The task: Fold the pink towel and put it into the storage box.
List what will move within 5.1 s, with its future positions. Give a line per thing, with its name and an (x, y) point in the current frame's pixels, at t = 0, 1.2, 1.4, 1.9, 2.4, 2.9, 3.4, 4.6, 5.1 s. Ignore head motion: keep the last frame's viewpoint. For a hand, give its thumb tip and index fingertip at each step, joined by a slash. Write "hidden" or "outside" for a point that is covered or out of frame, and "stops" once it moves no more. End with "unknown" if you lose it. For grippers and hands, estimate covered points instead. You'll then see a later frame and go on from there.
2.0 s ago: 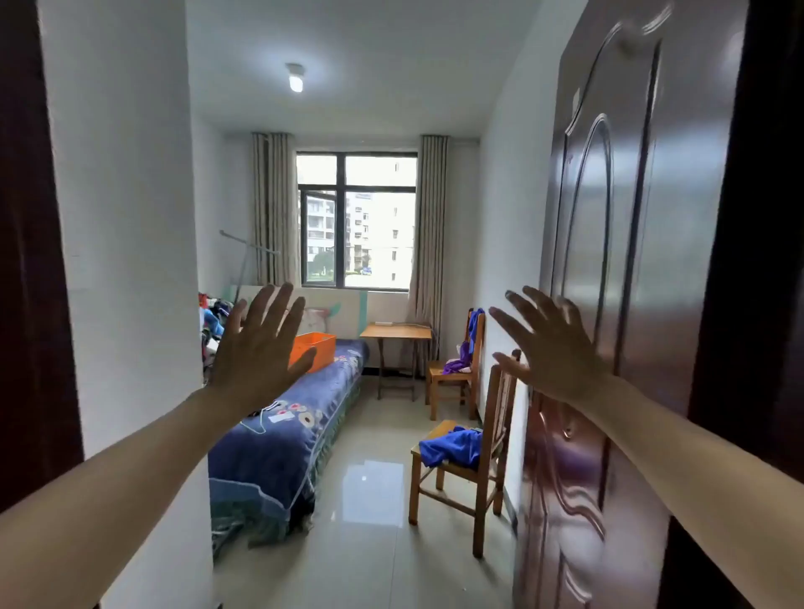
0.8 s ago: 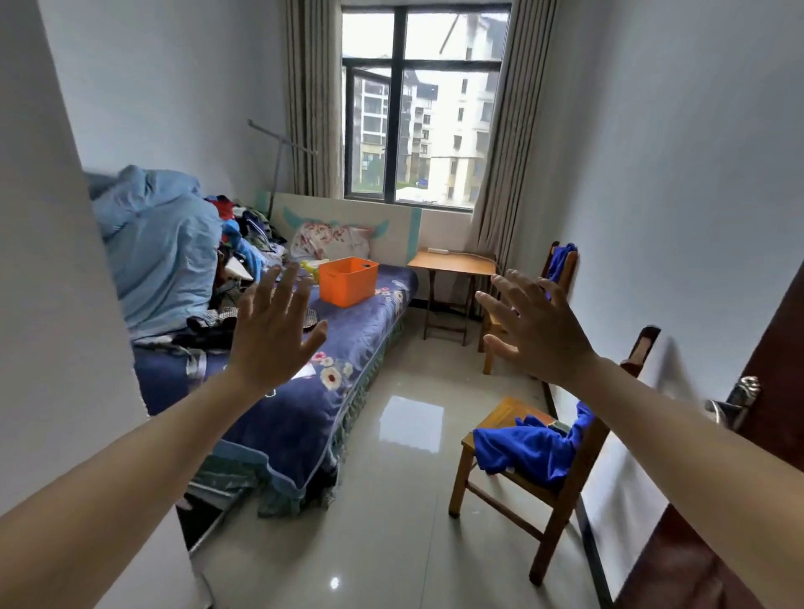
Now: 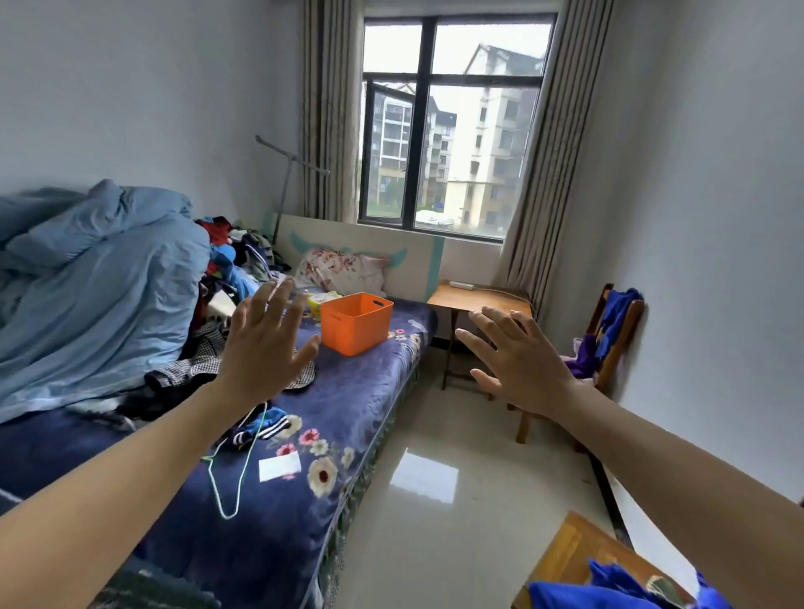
left hand: (315, 338)/(299, 303) (426, 276)/(421, 267) (427, 269)/(423, 262) (474, 272)/(473, 269) (497, 277)/(497, 270) (514, 285)/(513, 282) (535, 304)/(534, 305) (557, 326)/(556, 329) (551, 327)/(551, 330)
right hand: (477, 380)/(467, 330) (494, 291)/(497, 277) (490, 285)/(493, 272) (521, 286)/(526, 277) (546, 295)/(553, 288) (554, 306)/(560, 299) (562, 313)/(569, 312) (570, 331)/(574, 333) (577, 339)/(579, 341)

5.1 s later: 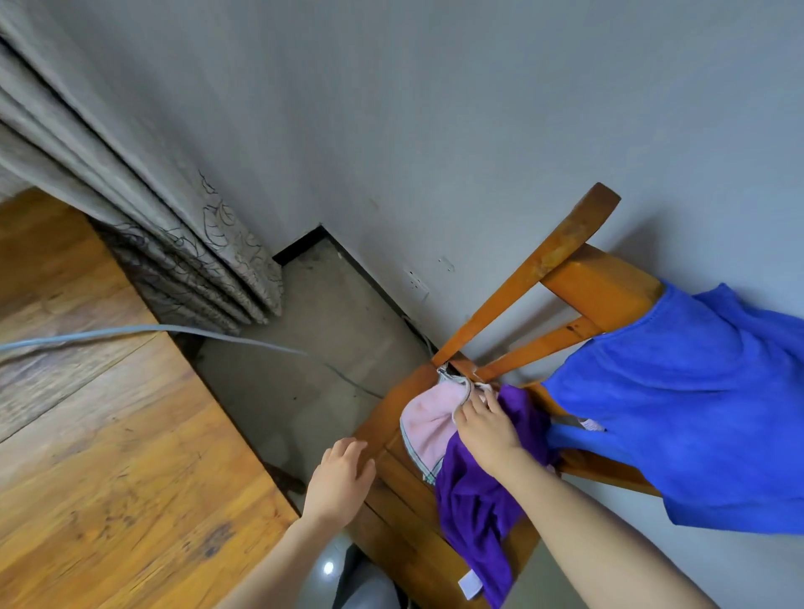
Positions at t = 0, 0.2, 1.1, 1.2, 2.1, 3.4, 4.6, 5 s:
pink towel with striped border: (436, 421) (437, 423) (495, 493) (509, 490) (517, 510) outside outside outside
left hand: (371, 450)/(366, 429) (370, 449)/(366, 430) (512, 477)/(514, 459) (528, 477)/(538, 471) (430, 557)/(435, 552) outside outside unknown
right hand: (467, 416)/(461, 392) (475, 429)/(471, 418) (572, 475)/(550, 457) (627, 477)/(600, 459) outside outside outside unknown

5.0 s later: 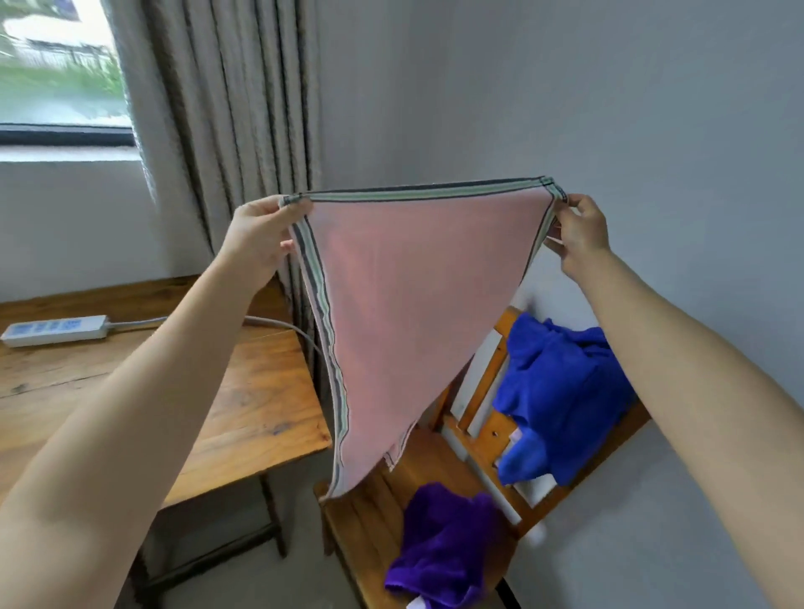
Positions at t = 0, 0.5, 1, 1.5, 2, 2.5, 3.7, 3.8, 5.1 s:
pink towel with striped border: (408, 301) (474, 419) (476, 603) (440, 552) (428, 536) (432, 555) (428, 537) (428, 537) (405, 426)
left hand: (311, 206)/(311, 213) (345, 394)/(360, 399) outside (346, 549)/(347, 549) (338, 514)/(338, 514) (350, 528)/(351, 530) (364, 513)/(368, 516) (362, 516)/(365, 518) (336, 493)/(325, 495)
right hand: (550, 199)/(554, 204) (584, 315)/(588, 320) (579, 539)/(579, 547) (523, 506)/(520, 502) (468, 464)/(471, 471) (458, 488)/(463, 491) (452, 463)/(448, 457) (454, 462)/(450, 455) (478, 396)/(472, 378)

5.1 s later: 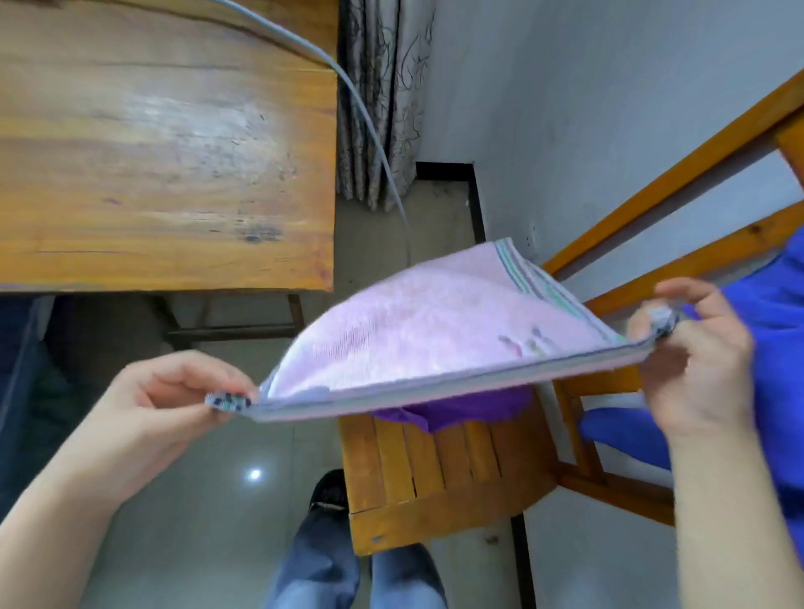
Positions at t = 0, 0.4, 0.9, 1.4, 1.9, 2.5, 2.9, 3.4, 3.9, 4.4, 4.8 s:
pink towel with striped border: (442, 333) (416, 422) (413, 412) (406, 392) (413, 395) (408, 394) (409, 393) (417, 384) (443, 394) (449, 400) (483, 410)
left hand: (227, 423)/(241, 393) (296, 515)/(309, 495) (302, 486)/(309, 463) (297, 391)/(296, 376) (316, 381)/(320, 373) (306, 382)/(307, 375) (302, 379)/(303, 373) (318, 376)/(315, 378) (406, 401)/(403, 366) (413, 410)/(425, 380) (440, 432)/(455, 403)
right hand: (640, 324)/(659, 286) (554, 476)/(541, 451) (522, 417)/(519, 397) (481, 334)/(484, 316) (480, 330)/(480, 320) (479, 332)/(480, 320) (471, 332)/(490, 325) (498, 343)/(502, 344) (517, 396)/(520, 403) (532, 416)/(537, 408) (566, 408)/(567, 407)

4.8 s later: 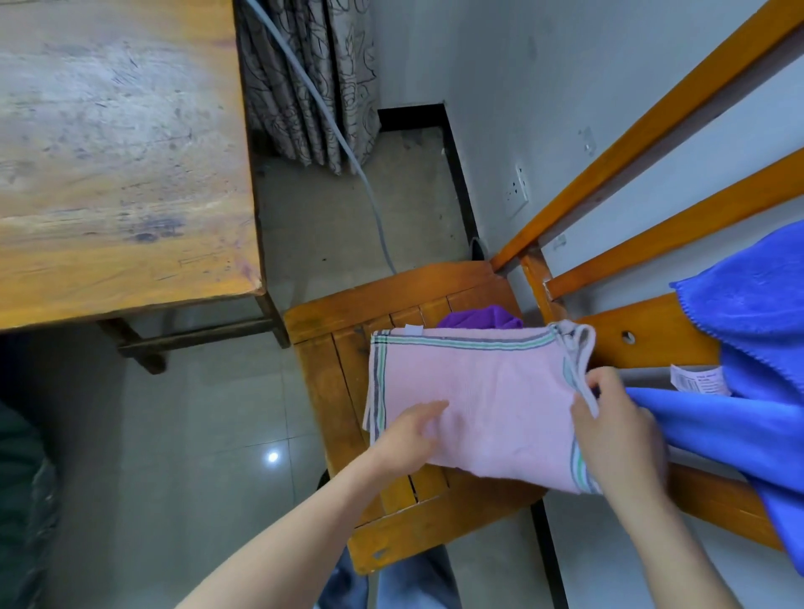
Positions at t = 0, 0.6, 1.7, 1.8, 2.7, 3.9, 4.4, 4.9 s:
pink towel with striped border: (480, 402) (440, 378) (420, 394) (419, 392) (424, 371) (501, 384) hidden hidden
left hand: (433, 431)/(448, 393) (375, 313)/(425, 340) (387, 484)/(403, 456) (366, 501)/(398, 451) (401, 444)/(400, 404) (394, 471)/(430, 419) unknown
right hand: (580, 392)/(582, 391) (417, 384)/(429, 393) (484, 484)/(456, 437) (478, 478)/(448, 428) (455, 428)/(442, 404) (597, 501)/(541, 421) unknown

